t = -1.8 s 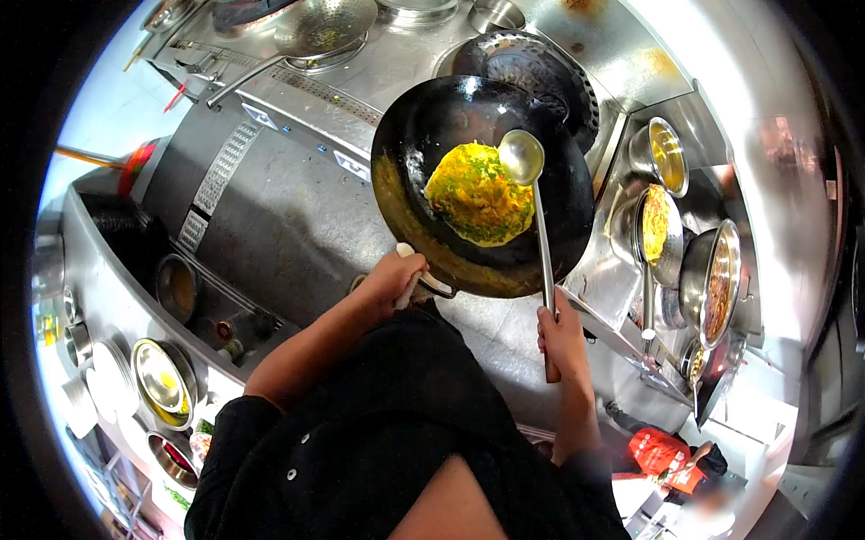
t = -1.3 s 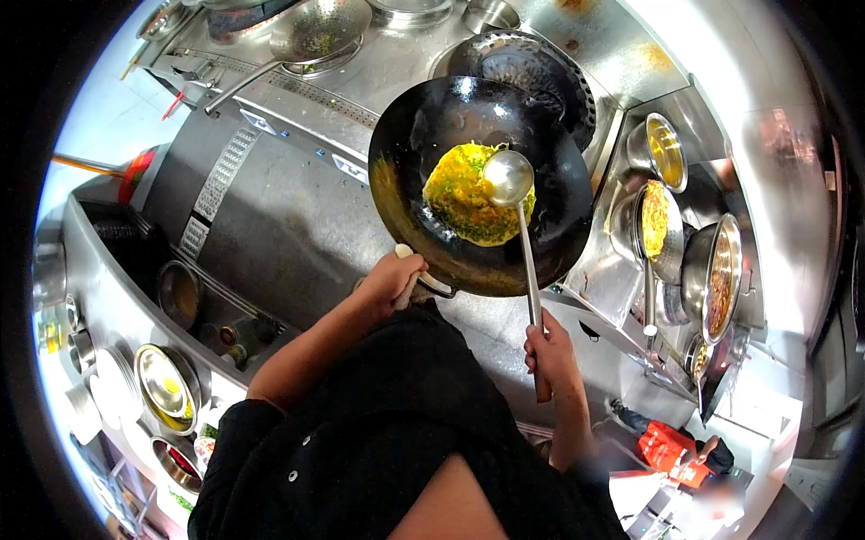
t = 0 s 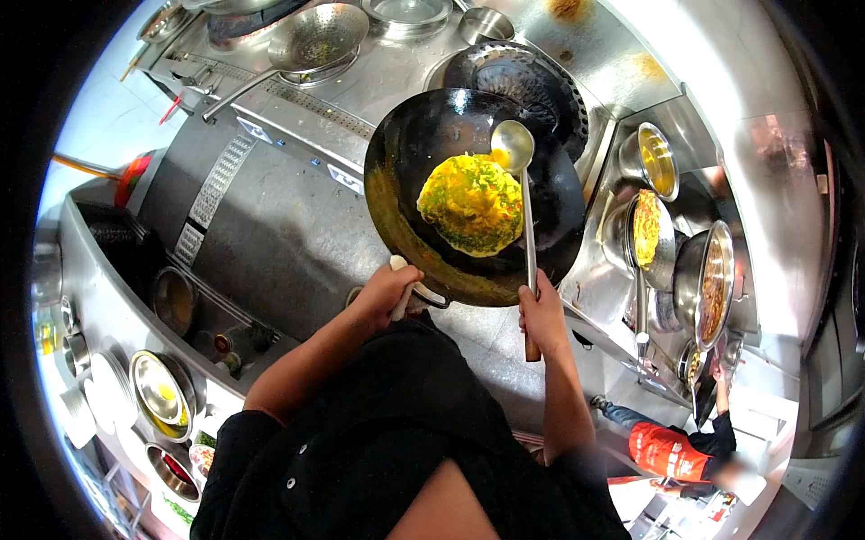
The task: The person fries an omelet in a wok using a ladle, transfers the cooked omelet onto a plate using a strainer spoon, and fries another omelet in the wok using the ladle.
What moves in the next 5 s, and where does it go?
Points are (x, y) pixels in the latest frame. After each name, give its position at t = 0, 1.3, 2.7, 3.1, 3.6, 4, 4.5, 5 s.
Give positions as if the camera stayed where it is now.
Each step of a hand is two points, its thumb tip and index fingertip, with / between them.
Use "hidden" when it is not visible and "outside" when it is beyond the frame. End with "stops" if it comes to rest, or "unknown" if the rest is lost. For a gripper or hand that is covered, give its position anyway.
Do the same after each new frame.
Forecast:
black wok: (474, 197) (481, 196) (551, 96) (554, 92) (549, 85) (538, 81) stops
long steel ladle: (527, 216) (535, 259) (689, 192) (684, 189) (701, 190) (653, 167) (541, 74) (625, 119)
yellow omelet with green herbs: (472, 204) (482, 202) (552, 103) (556, 97) (547, 90) (534, 86) (527, 84) (535, 82)
white cloth: (403, 286) (405, 290) (489, 167) (500, 156) (507, 151) (503, 154) (501, 139) (505, 142)
left hand: (421, 273)/(422, 277) (421, 275)/(418, 280) (499, 151)/(499, 157) (509, 144)/(508, 150) (517, 139)/(519, 156) (511, 141)/(519, 154) (515, 142)/(512, 147) (513, 141)/(511, 149)
right hand: (524, 288)/(529, 272) (510, 365)/(517, 364) (675, 219)/(676, 221) (673, 210)/(673, 214) (695, 215)/(689, 212) (659, 231)/(649, 223) (543, 118)/(535, 117) (613, 157)/(610, 155)

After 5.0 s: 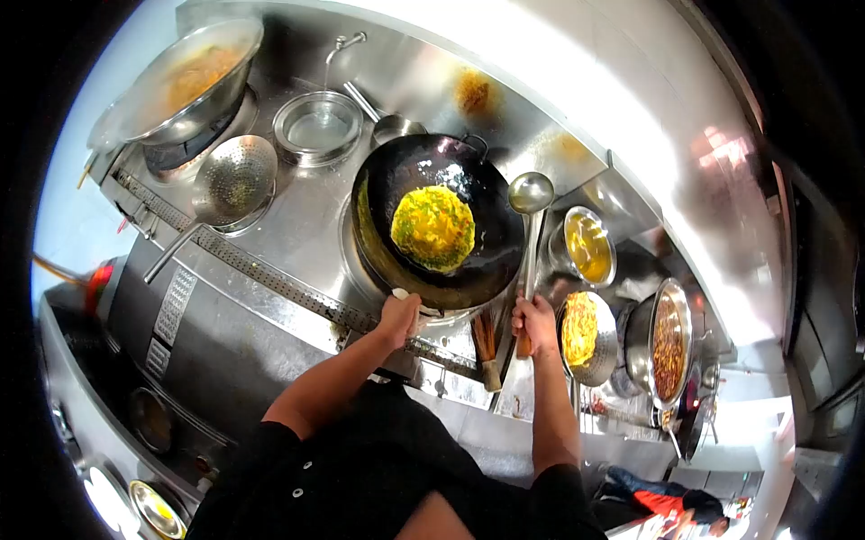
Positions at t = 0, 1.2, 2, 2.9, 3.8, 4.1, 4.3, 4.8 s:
black wok: (438, 223) (438, 225) (441, 225) (435, 238) (426, 244) (419, 286) (427, 273) (430, 279)
long steel ladle: (531, 250) (533, 308) (518, 307) (509, 313) (504, 320) (518, 322) (518, 326) (529, 331)
yellow omelet with green herbs: (432, 228) (436, 230) (441, 232) (441, 240) (428, 255) (432, 286) (427, 287) (437, 293)
white cloth: (408, 304) (408, 306) (408, 309) (403, 323) (388, 331) (365, 385) (389, 377) (391, 380)
left hand: (417, 300)/(415, 311) (419, 299)/(417, 307) (414, 296)/(411, 301) (406, 310)/(407, 316) (395, 320)/(399, 327) (376, 378)/(382, 379) (392, 353)/(396, 356) (395, 364)/(401, 366)
right hand: (520, 299)/(518, 295) (526, 386)/(529, 375) (494, 390)/(504, 379) (486, 394)/(495, 378) (480, 408)/(481, 402) (499, 410)/(502, 399) (506, 412)/(508, 401) (512, 417)/(516, 402)

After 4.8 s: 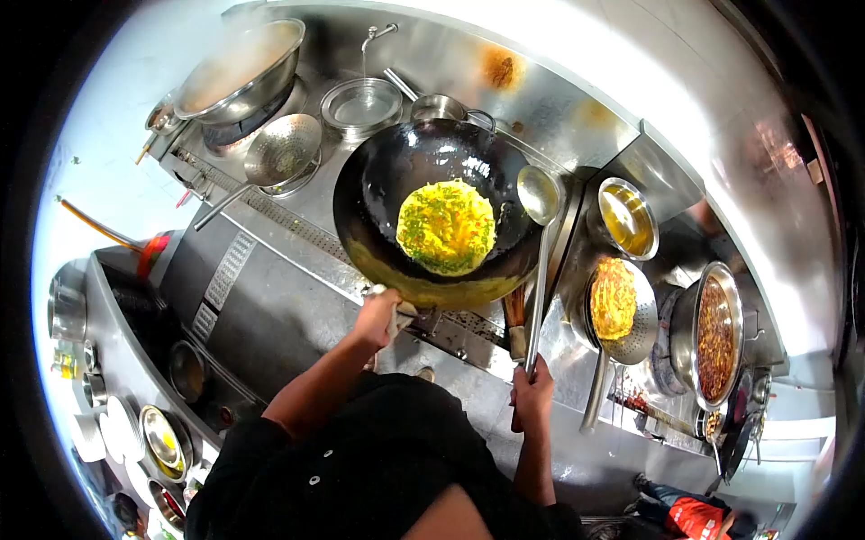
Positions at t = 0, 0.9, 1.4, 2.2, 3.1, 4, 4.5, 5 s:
black wok: (438, 213) (425, 211) (423, 213) (448, 188) (442, 218) (431, 215) (414, 213) (430, 207)
long steel ladle: (541, 274) (529, 269) (524, 265) (530, 269) (627, 242) (579, 227) (527, 237) (532, 259)
yellow omelet with green herbs: (445, 228) (427, 217) (419, 221) (432, 215) (428, 239) (416, 236) (406, 236) (413, 211)
white cloth: (393, 312) (382, 312) (380, 314) (400, 285) (386, 320) (389, 312) (376, 312) (381, 299)
left hand: (398, 295)/(405, 299) (384, 298)/(389, 302) (386, 304)/(392, 303) (402, 279)/(406, 277) (393, 315)/(397, 307) (396, 309)/(401, 306) (383, 294)/(391, 302) (390, 290)/(393, 292)
right hand: (518, 370)/(525, 355) (506, 368)/(508, 361) (502, 361)/(507, 351) (500, 367)/(506, 354) (617, 270)/(617, 271) (551, 335)/(572, 306) (512, 344)/(530, 317) (504, 357)/(525, 335)

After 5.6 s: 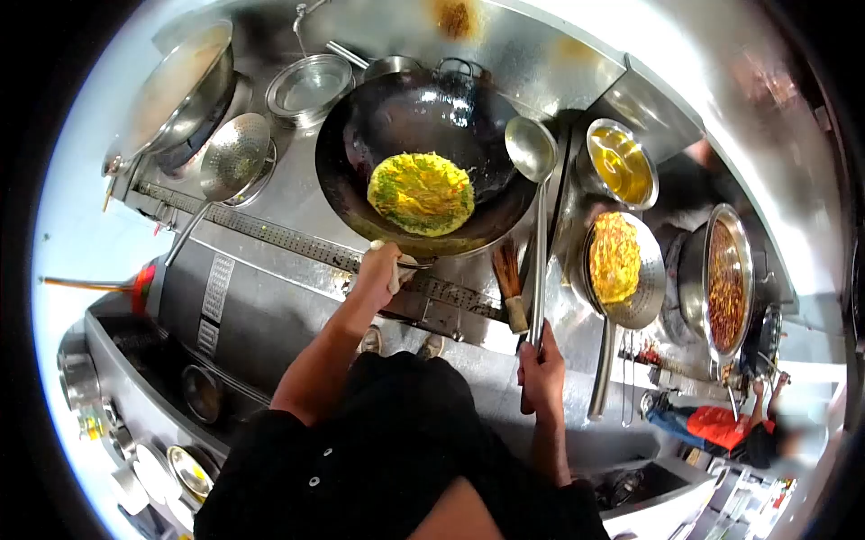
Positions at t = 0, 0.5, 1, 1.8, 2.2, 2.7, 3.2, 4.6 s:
black wok: (426, 163) (433, 156) (398, 194) (376, 204) (390, 217) (380, 189) (389, 252) (357, 300)
long steel ladle: (541, 239) (545, 229) (527, 239) (528, 230) (511, 225) (487, 268) (500, 306) (394, 377)
yellow omelet with green herbs: (420, 193) (438, 163) (409, 196) (413, 227) (397, 187) (355, 216) (403, 298) (347, 313)
white cloth: (393, 267) (402, 250) (365, 315) (325, 319) (363, 342) (364, 291) (352, 359) (325, 399)
left hand: (396, 247)/(402, 255) (409, 229)/(412, 234) (358, 297)/(364, 298) (323, 301)/(331, 303) (357, 324)/(364, 325) (368, 290)/(375, 295) (351, 335)/(358, 335) (324, 379)/(331, 382)
right hand: (525, 347)/(541, 320) (523, 340)/(536, 323) (498, 351)/(499, 347) (491, 356)/(496, 348) (486, 348)/(488, 341) (469, 386)/(472, 371) (499, 411)/(500, 399) (408, 452)/(411, 427)

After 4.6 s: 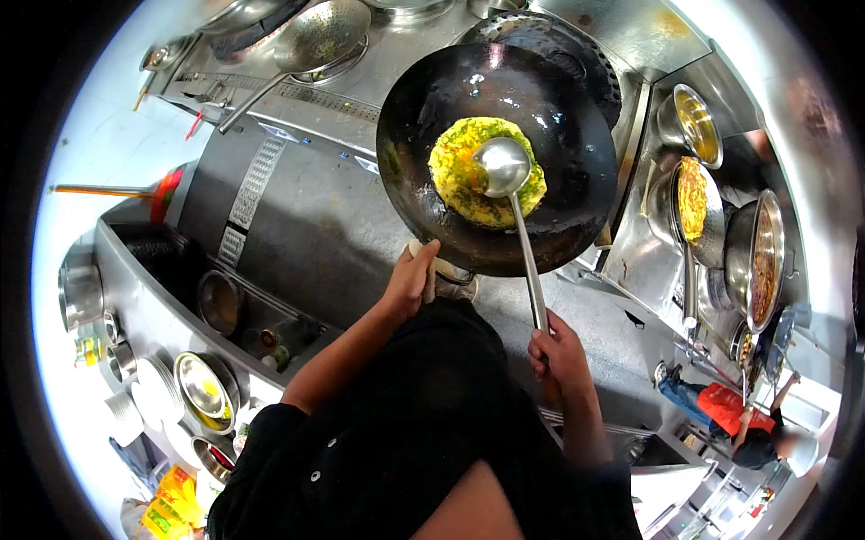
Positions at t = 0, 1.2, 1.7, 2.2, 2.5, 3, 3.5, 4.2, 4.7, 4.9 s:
long steel ladle: (526, 246) (563, 220) (531, 228) (517, 250) (521, 249) (562, 207) (578, 255) (533, 254) (550, 276) (568, 256)
white cloth: (427, 271) (429, 258) (428, 253) (431, 257) (429, 257) (434, 255) (431, 255) (432, 263) stops
right hand: (531, 334)/(531, 308) (555, 309)/(572, 280) (532, 314)/(540, 284) (526, 339)/(525, 312) (535, 330)/(528, 306) (553, 282)/(558, 260) (570, 349)/(586, 318) (537, 342)/(541, 314) (560, 371)/(564, 339) (563, 351)/(577, 320)

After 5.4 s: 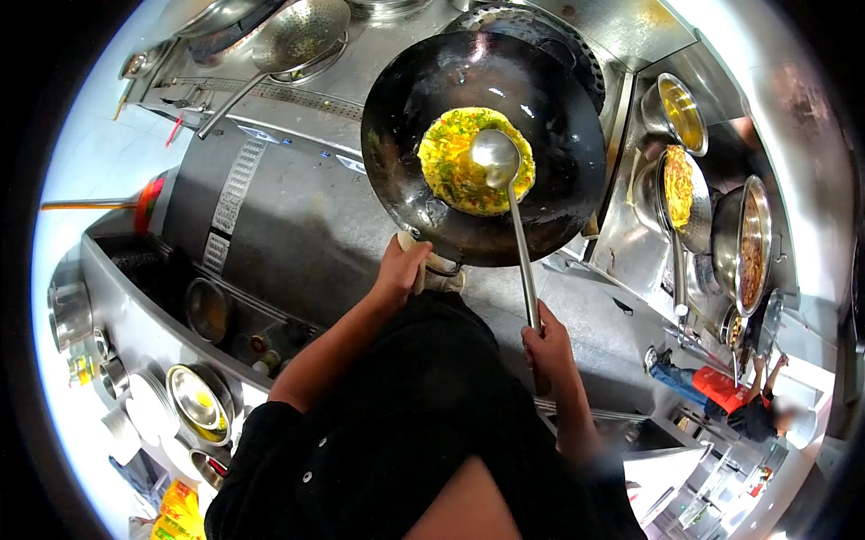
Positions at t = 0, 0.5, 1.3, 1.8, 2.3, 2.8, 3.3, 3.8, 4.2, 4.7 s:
black wok: (484, 148) (481, 149) (483, 148) (484, 143) (495, 121) (551, 50) (551, 48) (542, 39) stops
long steel ladle: (522, 242) (504, 249) (537, 207) (548, 221) (610, 206) (719, 148) (735, 154) (634, 140) (546, 22) (653, 91)
yellow omelet with green herbs: (473, 161) (475, 161) (475, 161) (477, 157) (493, 143) (552, 59) (554, 56) (537, 46) (530, 42) (539, 42)
white cloth: (418, 261) (417, 261) (416, 261) (417, 260) (428, 236) (512, 130) (512, 120) (521, 115) stops
left hand: (428, 243)/(425, 236) (427, 243)/(424, 236) (429, 240)/(432, 243) (431, 240)/(432, 251) (441, 209)/(445, 221) (514, 113)/(518, 121) (519, 108)/(523, 120) (529, 108)/(526, 115) stops
right hand: (527, 329)/(532, 299) (520, 346)/(520, 312) (537, 303)/(553, 271) (540, 336)/(547, 301) (584, 318)/(597, 292) (709, 175)/(708, 174) (725, 184)/(725, 184) (660, 220)/(644, 206) (555, 80)/(552, 79) (648, 156)/(646, 146)

